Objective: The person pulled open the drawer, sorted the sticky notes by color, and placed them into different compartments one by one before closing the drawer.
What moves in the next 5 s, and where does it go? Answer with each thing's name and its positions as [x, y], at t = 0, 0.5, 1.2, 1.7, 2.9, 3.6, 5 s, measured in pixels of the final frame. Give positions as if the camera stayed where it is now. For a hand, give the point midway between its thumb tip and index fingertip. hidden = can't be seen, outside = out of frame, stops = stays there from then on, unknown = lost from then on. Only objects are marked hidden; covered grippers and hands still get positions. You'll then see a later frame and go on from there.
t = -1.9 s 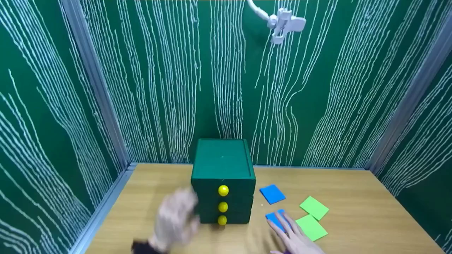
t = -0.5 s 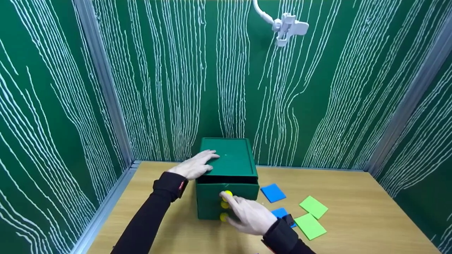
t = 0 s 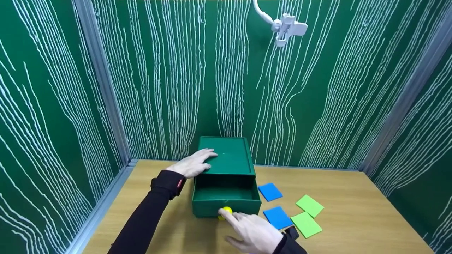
blue sticky note pad: [278, 217] [278, 217] [274, 217] [272, 219] [251, 178] [224, 187] [217, 201]
right hand: [231, 224] [228, 240] [278, 219] [277, 219] [257, 177] [230, 190] [274, 176]

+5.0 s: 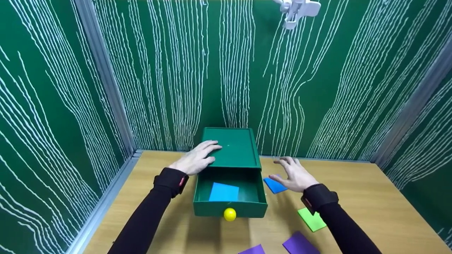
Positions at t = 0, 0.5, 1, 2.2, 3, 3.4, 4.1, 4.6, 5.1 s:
blue sticky note pad: [275, 184] [274, 181] [274, 181] [267, 159] [223, 183] [221, 183] [222, 189] stops
right hand: [280, 168] [281, 178] [281, 185] [279, 162] [237, 186] [234, 188] [246, 191] [264, 193] [266, 179]

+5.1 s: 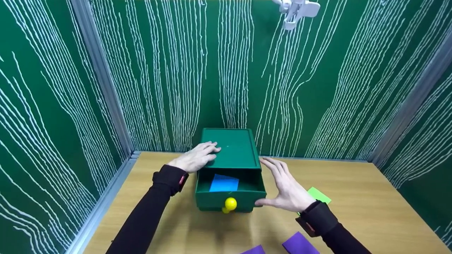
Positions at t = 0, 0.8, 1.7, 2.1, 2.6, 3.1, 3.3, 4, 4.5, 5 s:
green drawer with yellow knob: [230, 193] [229, 177] stops
green drawer with yellow knob: hidden [228, 194] [228, 194] [228, 194] [228, 194] [228, 194] [228, 194] [228, 194] [227, 194] [228, 203]
left hand: [227, 152] [228, 152] [228, 153] [222, 149] [208, 164] [206, 176] [205, 175] unknown
right hand: [266, 180] [262, 162] [272, 173] [281, 178] [288, 185] [282, 193] [274, 196] [238, 204] [234, 207] [236, 225]

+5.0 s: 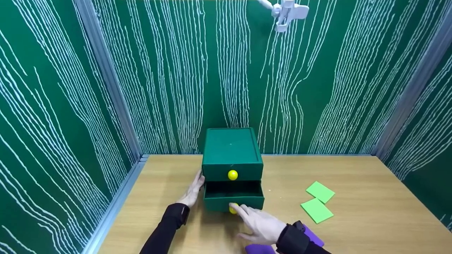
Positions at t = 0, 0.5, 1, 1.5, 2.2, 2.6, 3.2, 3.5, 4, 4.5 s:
purple sticky note pad: [309, 236] [309, 236] [307, 237] [304, 239] [303, 234] [301, 228] [264, 195] [247, 191] [238, 197] [227, 198]
right hand: [242, 218] [243, 231] [284, 244] [311, 245] [312, 236] [311, 228] [276, 199] [257, 194] [249, 201] [237, 201]

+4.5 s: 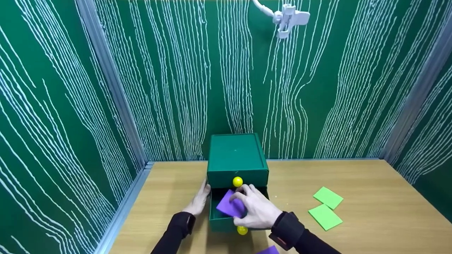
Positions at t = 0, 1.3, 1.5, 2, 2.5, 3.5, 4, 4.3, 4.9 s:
purple sticky note pad: [270, 251] [270, 251] outside outside outside [280, 208] [253, 201] [246, 200] [236, 205]
right hand: [242, 208] outside outside outside outside [294, 213] [270, 207] [262, 206] [251, 208]

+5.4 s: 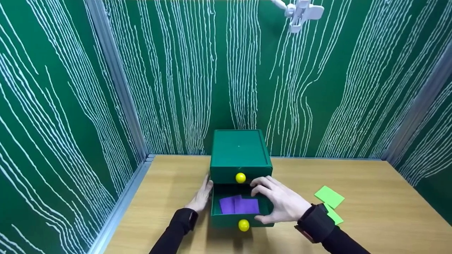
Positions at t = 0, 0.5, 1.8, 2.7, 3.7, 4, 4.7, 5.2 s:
green drawer with yellow knob: [243, 210] [243, 210] [242, 199] [240, 192] stops
right hand: [263, 206] [279, 206] [281, 186] [279, 176] [267, 214] [254, 217] [247, 219] [248, 216]

